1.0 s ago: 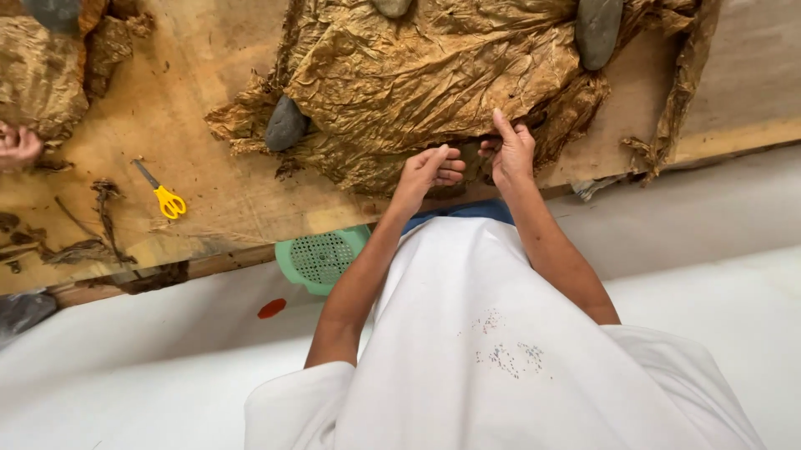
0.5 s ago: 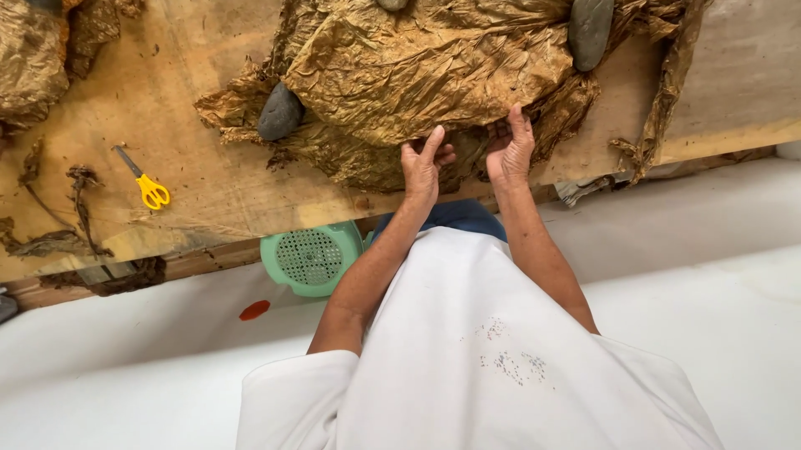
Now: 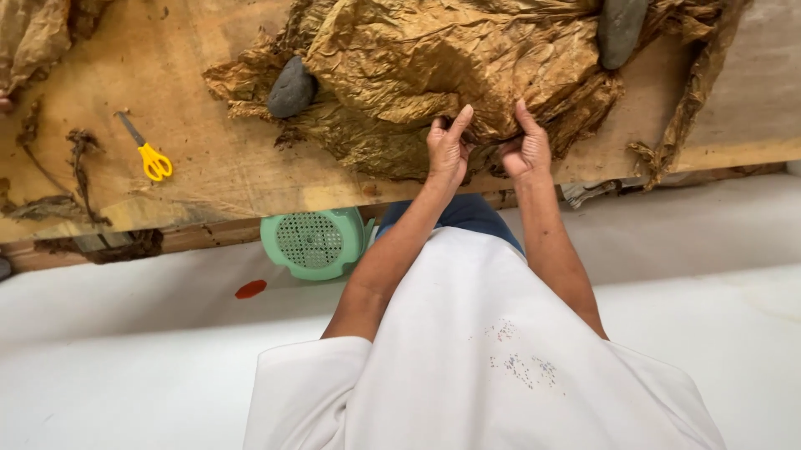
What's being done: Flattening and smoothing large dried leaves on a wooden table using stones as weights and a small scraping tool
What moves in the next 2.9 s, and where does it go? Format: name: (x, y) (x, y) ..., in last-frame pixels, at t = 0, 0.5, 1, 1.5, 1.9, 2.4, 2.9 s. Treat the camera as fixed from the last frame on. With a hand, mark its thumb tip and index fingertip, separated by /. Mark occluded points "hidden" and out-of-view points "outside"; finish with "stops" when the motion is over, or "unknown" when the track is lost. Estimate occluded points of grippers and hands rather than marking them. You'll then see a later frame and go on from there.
left hand: (468, 109)/(457, 116) (451, 138)/(441, 147) (449, 143)/(438, 153) (446, 149)/(437, 155) (435, 154)/(430, 155) (406, 118)/(411, 133) (377, 109)/(379, 116)
right hand: (519, 99)/(514, 98) (539, 119)/(537, 128) (584, 113)/(584, 126) (577, 131)/(587, 137) (416, 165)/(408, 117) (437, 149)/(415, 124) (427, 161)/(412, 140)

